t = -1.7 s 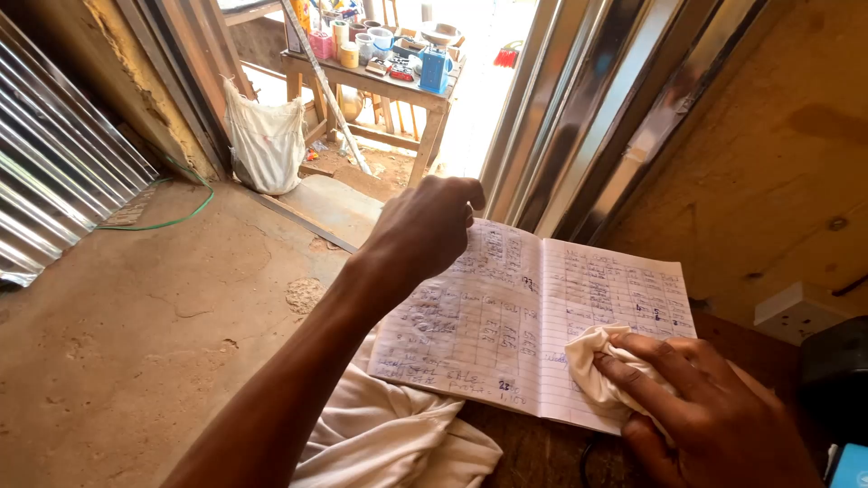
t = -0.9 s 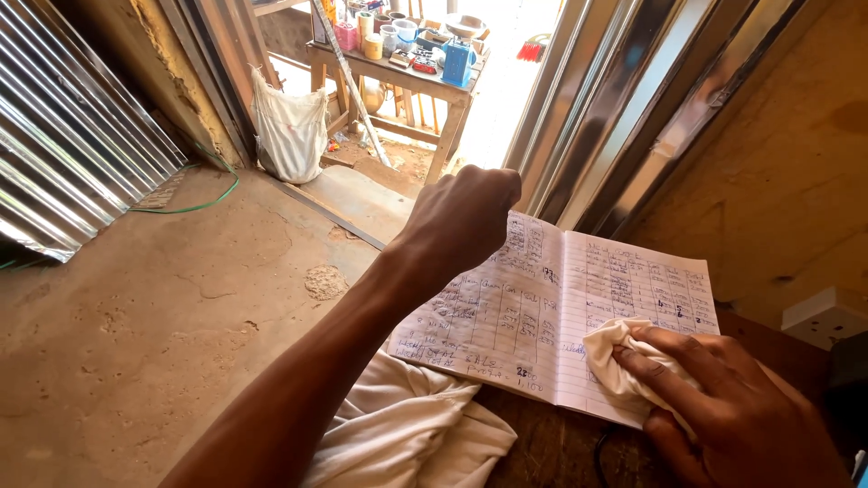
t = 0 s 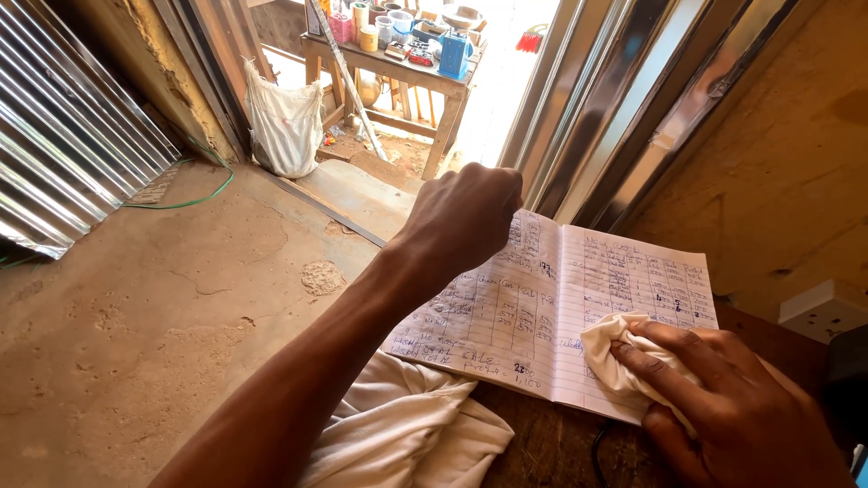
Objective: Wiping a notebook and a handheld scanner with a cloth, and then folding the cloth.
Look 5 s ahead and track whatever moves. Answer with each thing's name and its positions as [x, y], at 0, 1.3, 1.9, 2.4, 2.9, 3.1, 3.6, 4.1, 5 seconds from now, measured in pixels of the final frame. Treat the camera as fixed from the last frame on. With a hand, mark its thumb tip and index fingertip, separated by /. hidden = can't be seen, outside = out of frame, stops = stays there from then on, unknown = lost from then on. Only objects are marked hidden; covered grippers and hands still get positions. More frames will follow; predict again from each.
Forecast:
white wiping cloth: [620, 355] [682, 353] [612, 366] [632, 369] [633, 366] [632, 367] [633, 366] [635, 370] [581, 408]
left hand: [499, 198]/[504, 215] [594, 281]/[601, 260] [589, 277]/[617, 267] [592, 281]/[617, 272] [592, 280]/[620, 280] [591, 277]/[620, 281] [582, 277]/[621, 288] [586, 280]/[623, 296] [609, 303]/[626, 302]
right hand: [652, 403]/[629, 347] [681, 401]/[680, 346] [626, 433]/[624, 355] [644, 432]/[642, 363] [644, 434]/[644, 364] [642, 435]/[645, 366] [642, 433]/[643, 366] [646, 435]/[647, 365] [598, 442]/[590, 404]

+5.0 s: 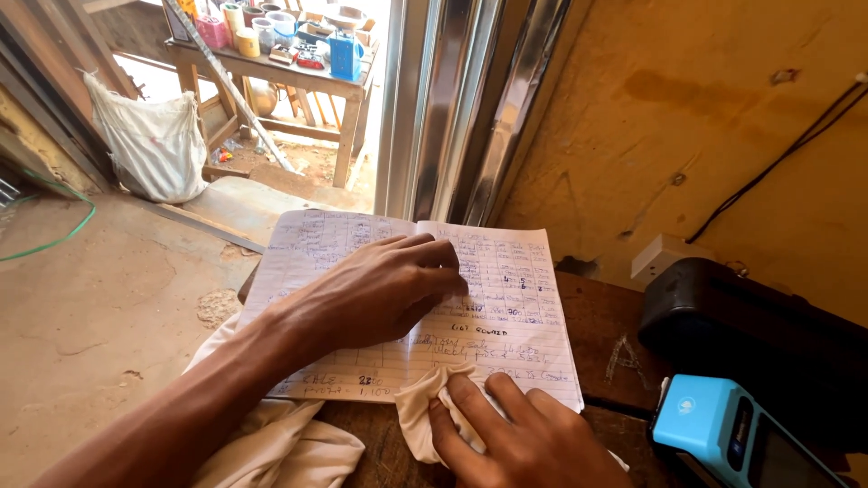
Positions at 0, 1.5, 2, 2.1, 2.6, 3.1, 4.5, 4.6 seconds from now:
lined paper notebook: [411, 314] [400, 299] [414, 300] [415, 298] [414, 305] [420, 313] [406, 315] [410, 312]
white wiping cloth: [437, 411] [449, 384] [637, 221] [637, 219] [629, 224] [612, 244] [537, 315] [539, 314]
left hand: [450, 300]/[466, 295] [490, 395]/[521, 353] [524, 419]/[525, 343] [518, 402]/[522, 342] [538, 369]/[485, 364] [477, 310]/[493, 242] [451, 352]/[424, 294] [461, 355]/[438, 310]
right hand: [454, 442]/[445, 405] [488, 404]/[488, 395] [648, 283]/[660, 195] [650, 284]/[661, 194] [649, 292]/[648, 213] [622, 307]/[627, 237] [552, 370]/[542, 317] [552, 370]/[542, 316]

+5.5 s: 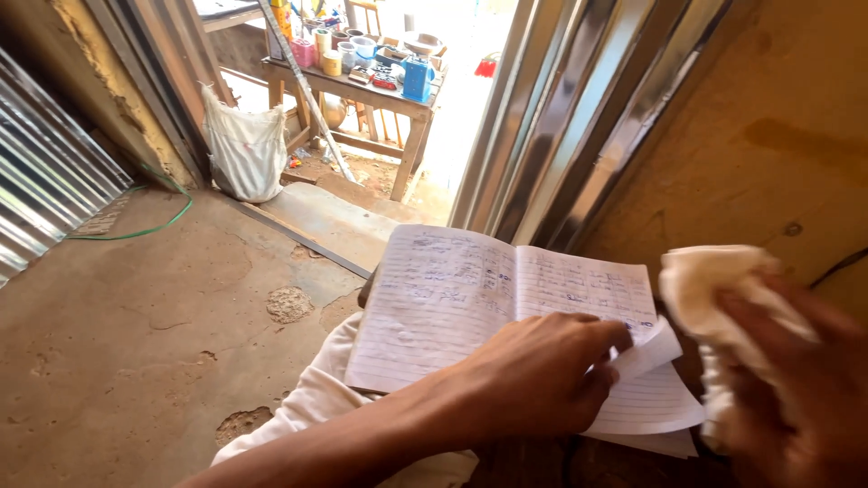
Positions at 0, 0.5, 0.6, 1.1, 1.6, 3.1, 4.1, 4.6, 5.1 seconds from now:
lined paper notebook: [513, 325] [529, 337] [513, 323] [523, 335] [525, 330] [518, 338] [532, 329] [528, 334] [546, 338]
white wiping cloth: [716, 298] [713, 292] [671, 294] [548, 334] [522, 263] [624, 312] [574, 436] [629, 404] [605, 417]
left hand: [614, 376]/[620, 358] [531, 294]/[530, 247] [456, 266]/[448, 242] [475, 186]/[439, 178] [428, 290]/[394, 264] [393, 257]/[412, 187] [403, 237]/[427, 182] [413, 243]/[433, 188] [484, 214]/[482, 172]
right hand: [701, 350]/[712, 294] [685, 348]/[678, 290] [699, 352]/[690, 295] [576, 384]/[553, 368] [512, 290]/[506, 261] [644, 363]/[614, 311] [589, 473]/[563, 442] [629, 454]/[621, 402] [626, 483]/[598, 407]

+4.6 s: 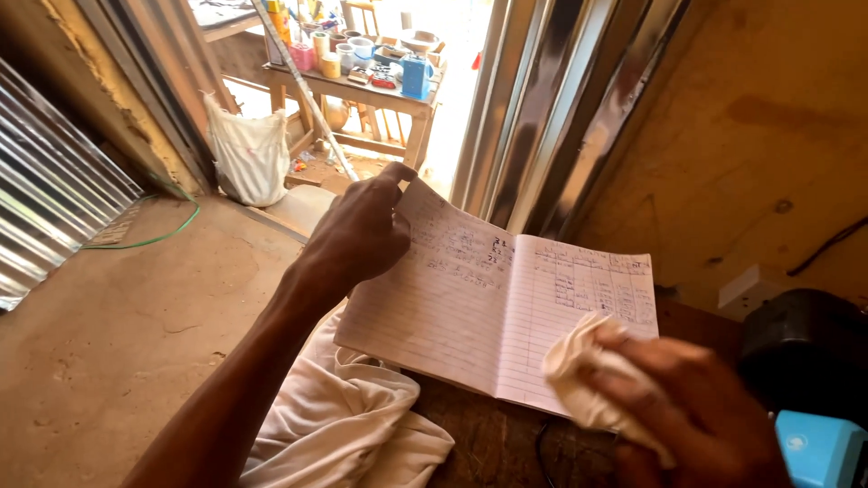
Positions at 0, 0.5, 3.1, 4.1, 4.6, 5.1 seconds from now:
lined paper notebook: [506, 316] [520, 318] [508, 195] hidden hidden hidden
white wiping cloth: [597, 377] [580, 392] hidden hidden hidden hidden
left hand: [391, 231]/[410, 178] [455, 200]/[455, 160] [423, 148]/[484, 163] [644, 322]/[644, 273] outside outside
right hand: [597, 424]/[589, 375] [600, 454]/[571, 383] [483, 377]/[459, 359] unknown

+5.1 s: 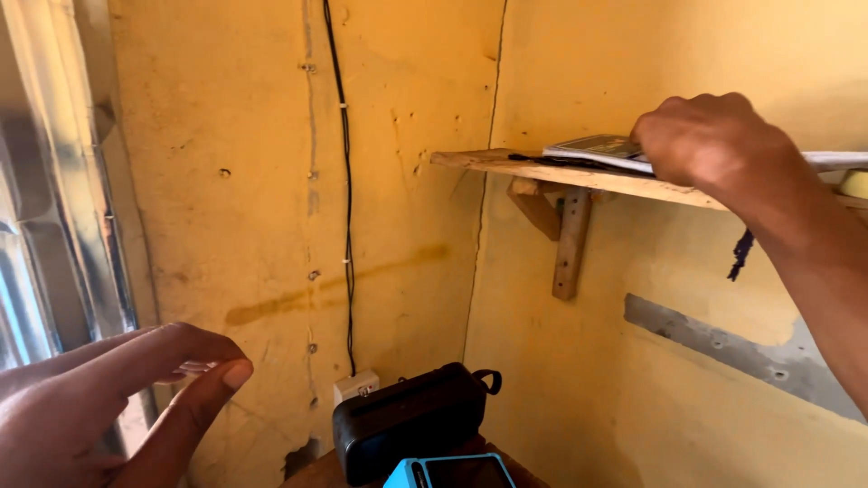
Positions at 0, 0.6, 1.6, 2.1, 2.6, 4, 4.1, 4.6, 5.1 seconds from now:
left hand: [232, 375]/[227, 367] [150, 316]/[145, 332] outside outside outside outside outside outside outside
right hand: [647, 149]/[644, 151] outside outside [254, 483]/[228, 481] outside outside outside outside outside

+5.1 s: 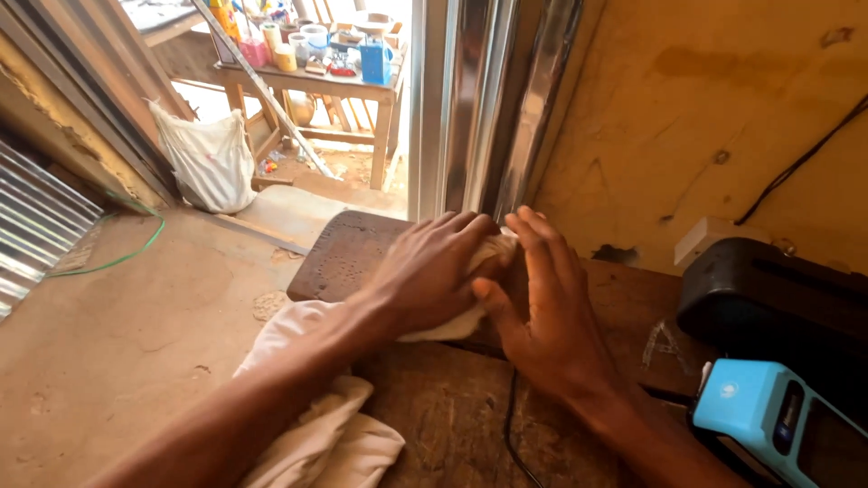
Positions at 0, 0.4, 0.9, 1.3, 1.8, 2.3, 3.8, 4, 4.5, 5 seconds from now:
white wiping cloth: [468, 291] [491, 275] [509, 250] [518, 246] [523, 225] [572, 78] outside [647, 9] [583, 56] [592, 71]
left hand: [496, 268]/[487, 233] [504, 226]/[489, 201] [503, 193]/[490, 191] [463, 155]/[497, 161] [493, 195]/[431, 142] [465, 154]/[487, 133] outside outside outside outside
right hand: [481, 279]/[513, 217] [491, 288]/[506, 250] [514, 257]/[563, 194] [566, 243]/[553, 228] [578, 246]/[588, 213] [715, 224]/[728, 171] outside outside outside outside/[658, 7]

